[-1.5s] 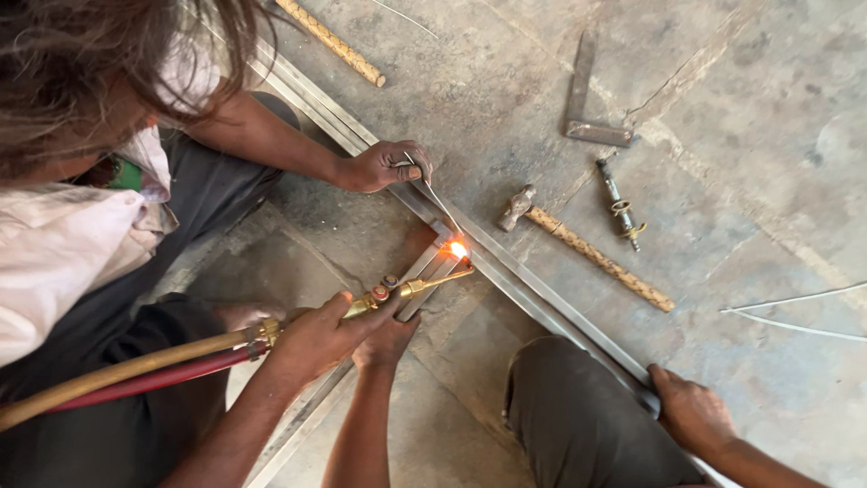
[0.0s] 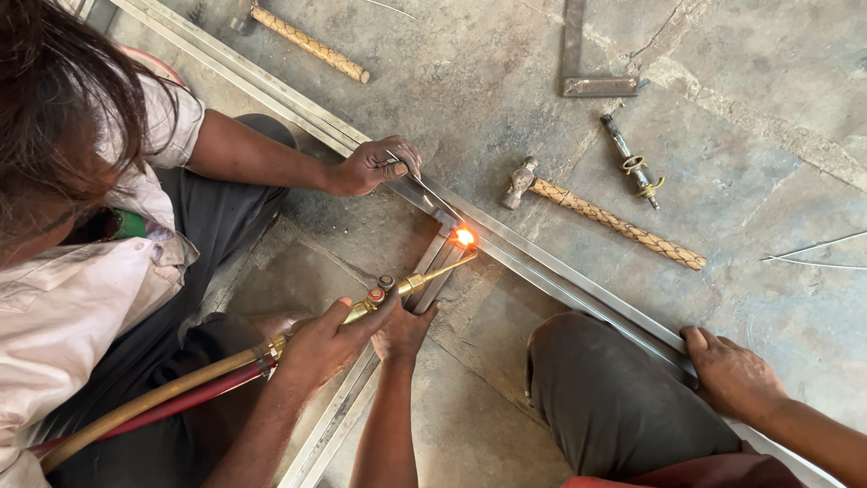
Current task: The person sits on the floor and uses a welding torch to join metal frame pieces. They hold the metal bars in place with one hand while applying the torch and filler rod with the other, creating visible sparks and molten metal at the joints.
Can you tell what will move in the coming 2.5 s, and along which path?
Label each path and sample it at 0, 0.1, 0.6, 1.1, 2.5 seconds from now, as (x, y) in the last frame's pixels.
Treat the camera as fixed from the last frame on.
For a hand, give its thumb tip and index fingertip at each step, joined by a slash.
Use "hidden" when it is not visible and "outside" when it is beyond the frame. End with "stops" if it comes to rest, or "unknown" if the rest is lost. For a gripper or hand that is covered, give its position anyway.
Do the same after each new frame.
brass welding torch with hoses: (383, 297) (384, 296) (380, 296) (381, 292) (357, 285)
thin metal filler rod: (429, 191) (430, 190) (427, 189) (429, 188) (405, 189)
left hand: (345, 313)/(359, 298) (343, 310)/(354, 299) (345, 308)/(363, 292) (342, 319)/(354, 300) (433, 305)/(396, 289)

